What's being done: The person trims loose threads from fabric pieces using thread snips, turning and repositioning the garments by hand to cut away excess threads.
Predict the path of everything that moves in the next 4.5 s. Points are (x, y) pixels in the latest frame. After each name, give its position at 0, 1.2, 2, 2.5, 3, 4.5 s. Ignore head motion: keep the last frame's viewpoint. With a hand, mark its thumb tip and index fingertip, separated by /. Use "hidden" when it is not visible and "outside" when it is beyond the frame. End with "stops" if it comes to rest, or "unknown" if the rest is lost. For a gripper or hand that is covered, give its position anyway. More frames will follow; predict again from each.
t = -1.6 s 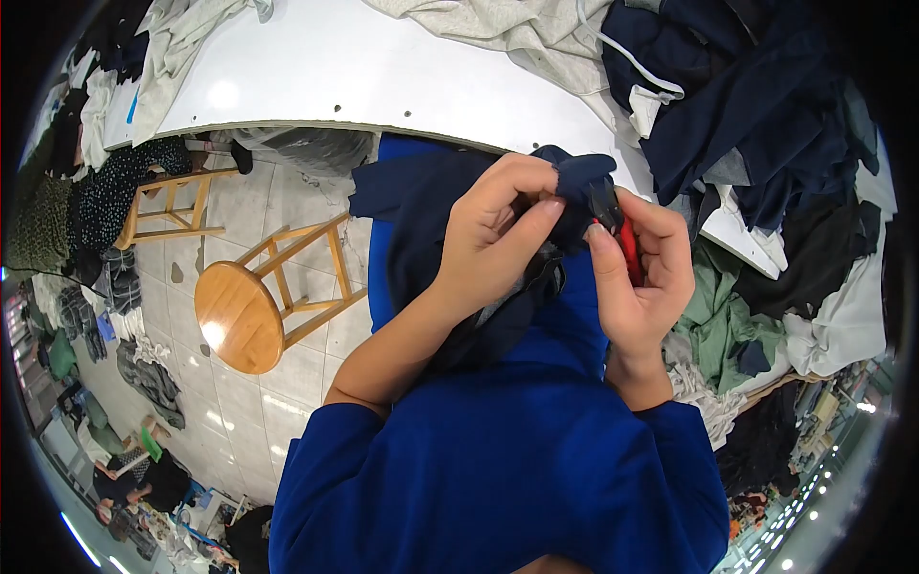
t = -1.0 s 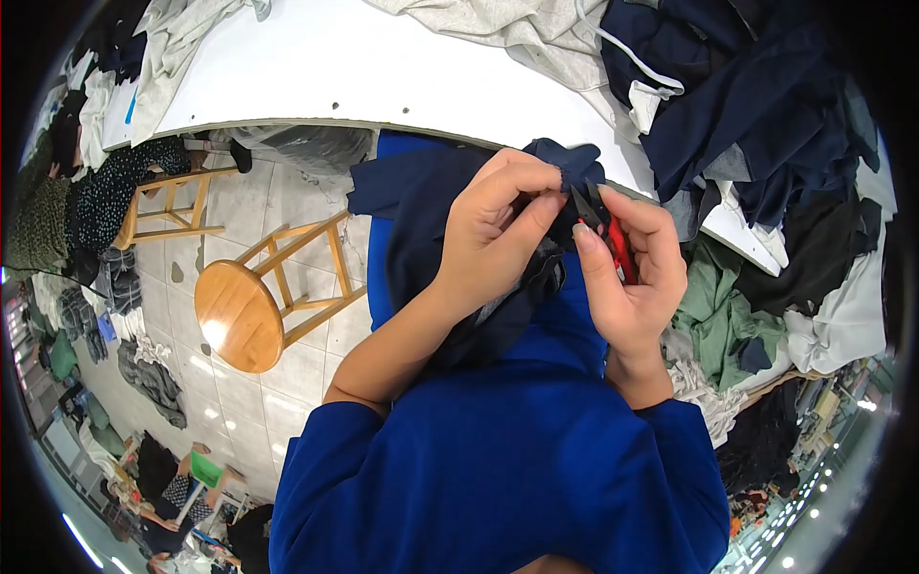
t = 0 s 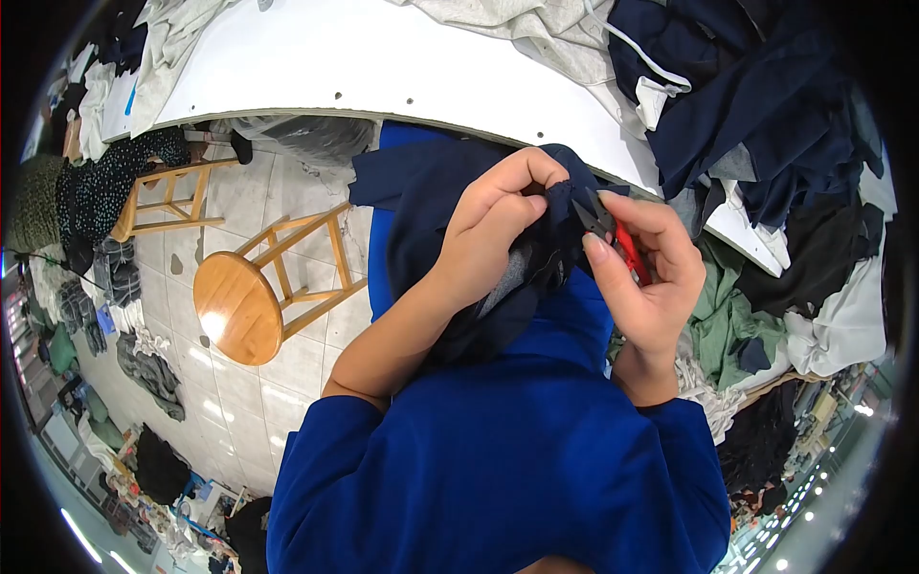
left hand: (537, 206)/(563, 199) (545, 217)/(565, 207) (539, 208)/(563, 205) (540, 207)/(564, 201) (537, 204)/(565, 201) (546, 215)/(567, 231)
right hand: (592, 239)/(608, 201) (589, 211)/(598, 197) (583, 250)/(601, 196) (575, 240)/(592, 193) (579, 241)/(594, 194) (595, 243)/(608, 192)

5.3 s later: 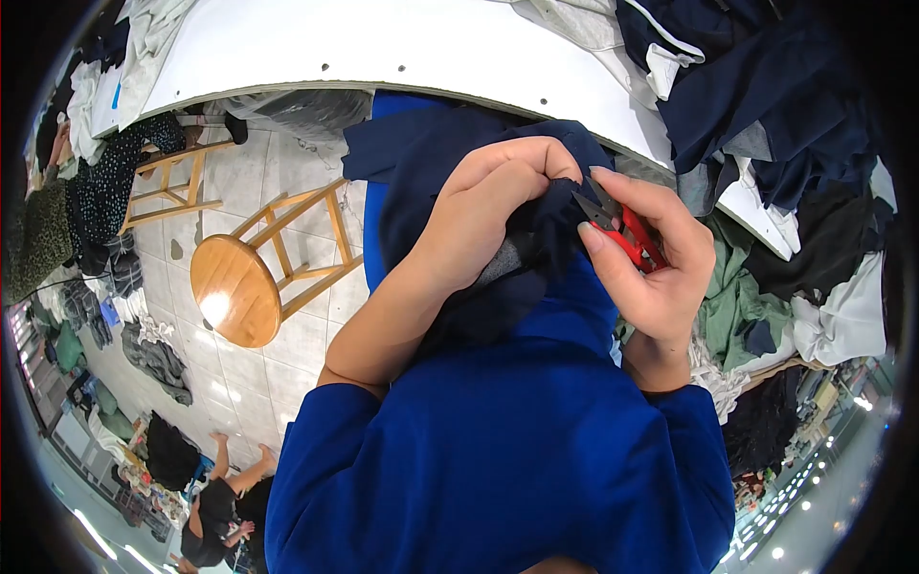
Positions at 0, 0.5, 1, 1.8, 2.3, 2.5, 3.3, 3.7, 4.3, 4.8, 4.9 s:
red thread snips: (622, 230) (637, 207) (616, 223) (622, 219) (626, 218) (654, 170) (621, 208) (630, 209) (657, 213) (665, 189) (636, 215)
left hand: (543, 181)/(572, 198) (548, 189)/(570, 207) (540, 176)/(567, 188) (544, 169)/(568, 174) (555, 182)/(581, 182) (565, 198)/(588, 197) (556, 183)/(577, 169) (558, 181)/(583, 170) (565, 194)/(581, 196) (558, 192)/(571, 202) (550, 184)/(571, 190)
right hand: (596, 231)/(606, 175) (608, 209)/(626, 155) (589, 227)/(605, 171) (588, 218)/(606, 165) (592, 213)/(613, 160) (621, 191)/(642, 141) (590, 208)/(611, 159) (597, 200)/(620, 154) (606, 216)/(629, 151) (659, 182)/(659, 143) (610, 218)/(630, 169)

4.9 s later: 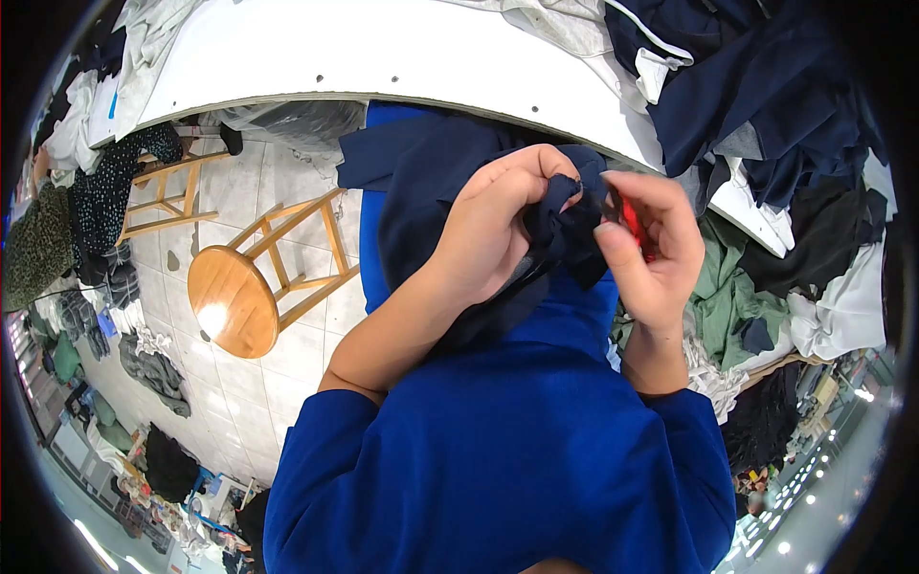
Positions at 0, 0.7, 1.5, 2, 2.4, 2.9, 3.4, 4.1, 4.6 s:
red thread snips: (627, 218) (631, 228) (634, 228) (651, 162) (632, 226) (633, 222) (611, 210) (603, 207) (629, 228)
left hand: (543, 190)/(563, 196) (546, 196)/(573, 201) (548, 198)/(576, 207) (555, 207)/(579, 217) (546, 190)/(556, 205) (549, 191)/(564, 205) (552, 188)/(577, 191) (556, 181)/(576, 194) (553, 193)/(580, 199)
right hand: (602, 222)/(621, 174) (595, 226)/(611, 180) (599, 225)/(615, 181) (623, 183)/(642, 144) (600, 217)/(616, 175) (598, 215)/(614, 175) (582, 212)/(602, 169) (614, 199)/(582, 162) (592, 220)/(624, 171)

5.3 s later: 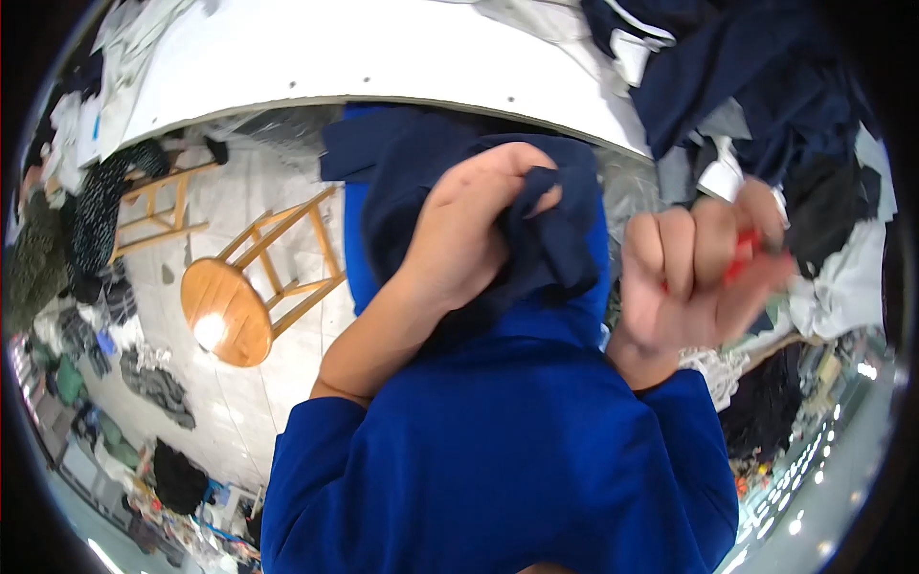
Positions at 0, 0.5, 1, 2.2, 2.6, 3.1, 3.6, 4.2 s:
red thread snips: (742, 255) hidden hidden (398, 319) (405, 369) (417, 355) (542, 260) (640, 241)
navy garment with gray panel: (481, 215) (552, 207) (387, 205) (350, 464) (374, 503) (389, 389) (353, 433) (444, 316)
left hand: (520, 171)/(545, 194) (501, 166)/(506, 200) (158, 339)/(169, 314) outside/(166, 568) outside (155, 485)/(147, 473) (333, 368)/(357, 320) (499, 264)/(512, 245)
right hand: (786, 277)/(764, 222) (762, 551)/(765, 558) (772, 527)/(762, 555) (383, 345)/(364, 328) (399, 398)/(385, 398) (405, 381)/(385, 375) (517, 258)/(515, 244) (576, 208)/(575, 197)

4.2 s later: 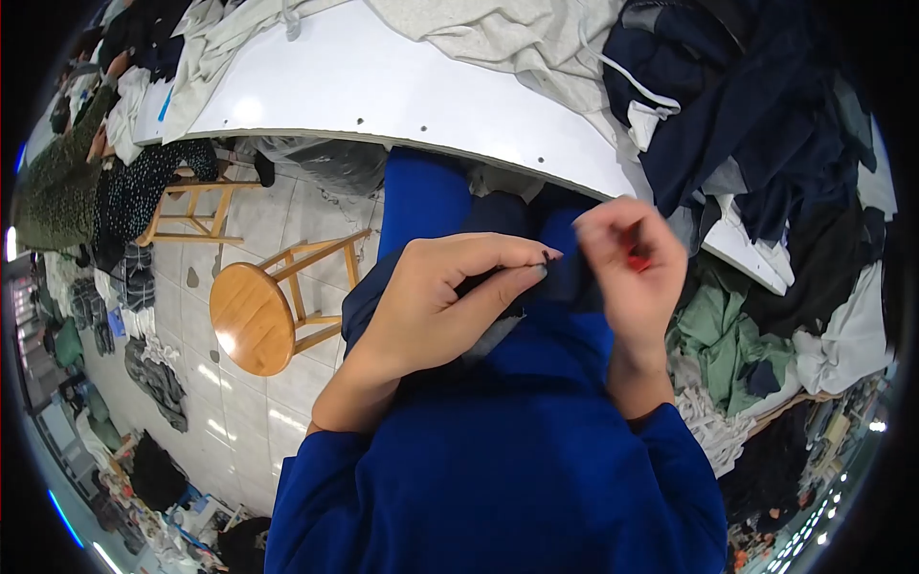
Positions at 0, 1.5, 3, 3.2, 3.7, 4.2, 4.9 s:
red thread snips: (636, 260) (645, 301) (643, 338) (653, 301) (625, 301) stops
navy garment with gray panel: (481, 309) (520, 310) (458, 297) (459, 299) (450, 306) stops
left hand: (528, 271)/(539, 258) (570, 260)/(580, 250) (588, 313)/(589, 298) (583, 301)/(587, 287) (567, 276)/(572, 255) (570, 275)/(576, 258) (571, 283)/(575, 265)
right hand: (588, 234)/(587, 225) (604, 275)/(614, 259) (620, 289)/(634, 289) (625, 279)/(653, 251) (613, 302)/(620, 276) (608, 304)/(621, 276) (598, 301)/(617, 270)

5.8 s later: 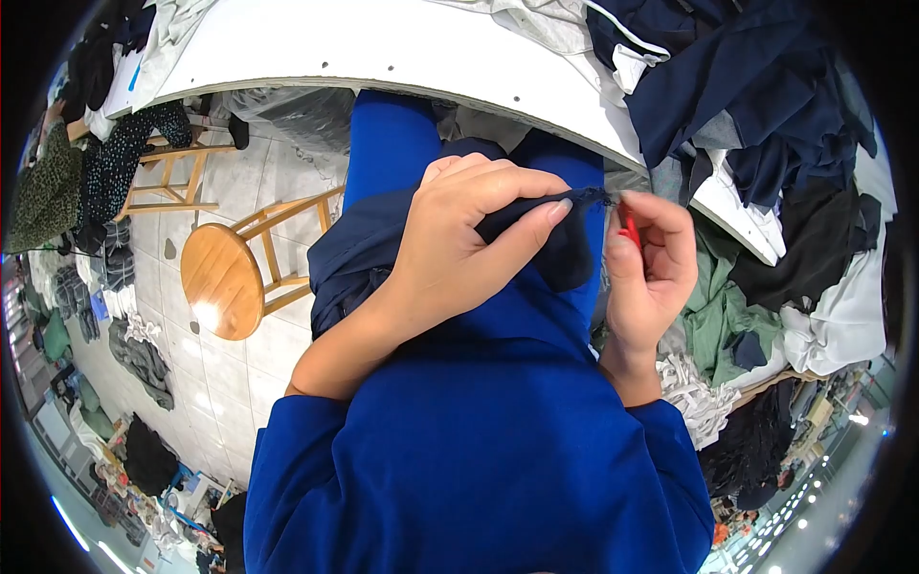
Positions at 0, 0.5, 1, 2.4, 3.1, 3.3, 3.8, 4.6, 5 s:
red thread snips: (629, 232) (761, 199) (694, 179) (473, 158) (568, 161) (602, 164) (696, 181) (619, 230) (635, 234)
navy garment with gray panel: (405, 238) (409, 237) (477, 193) (238, 254) (574, 209) (601, 222) (564, 181) (548, 212) (560, 222)
left hand: (547, 213)/(552, 196) (545, 225)/(554, 212) (387, 95)/(383, 79) (107, 199)/(117, 147) (585, 319)/(621, 220) (614, 254)/(612, 171) (535, 169)/(555, 182) (565, 174)/(574, 171) (585, 202)/(588, 171)
right hand: (601, 236)/(627, 194) (739, 171)/(725, 162) (665, 168)/(645, 190) (444, 189)/(468, 133) (844, 295)/(852, 268) (804, 282)/(810, 236) (668, 177)/(667, 173) (585, 223)/(592, 202) (594, 210)/(598, 209)

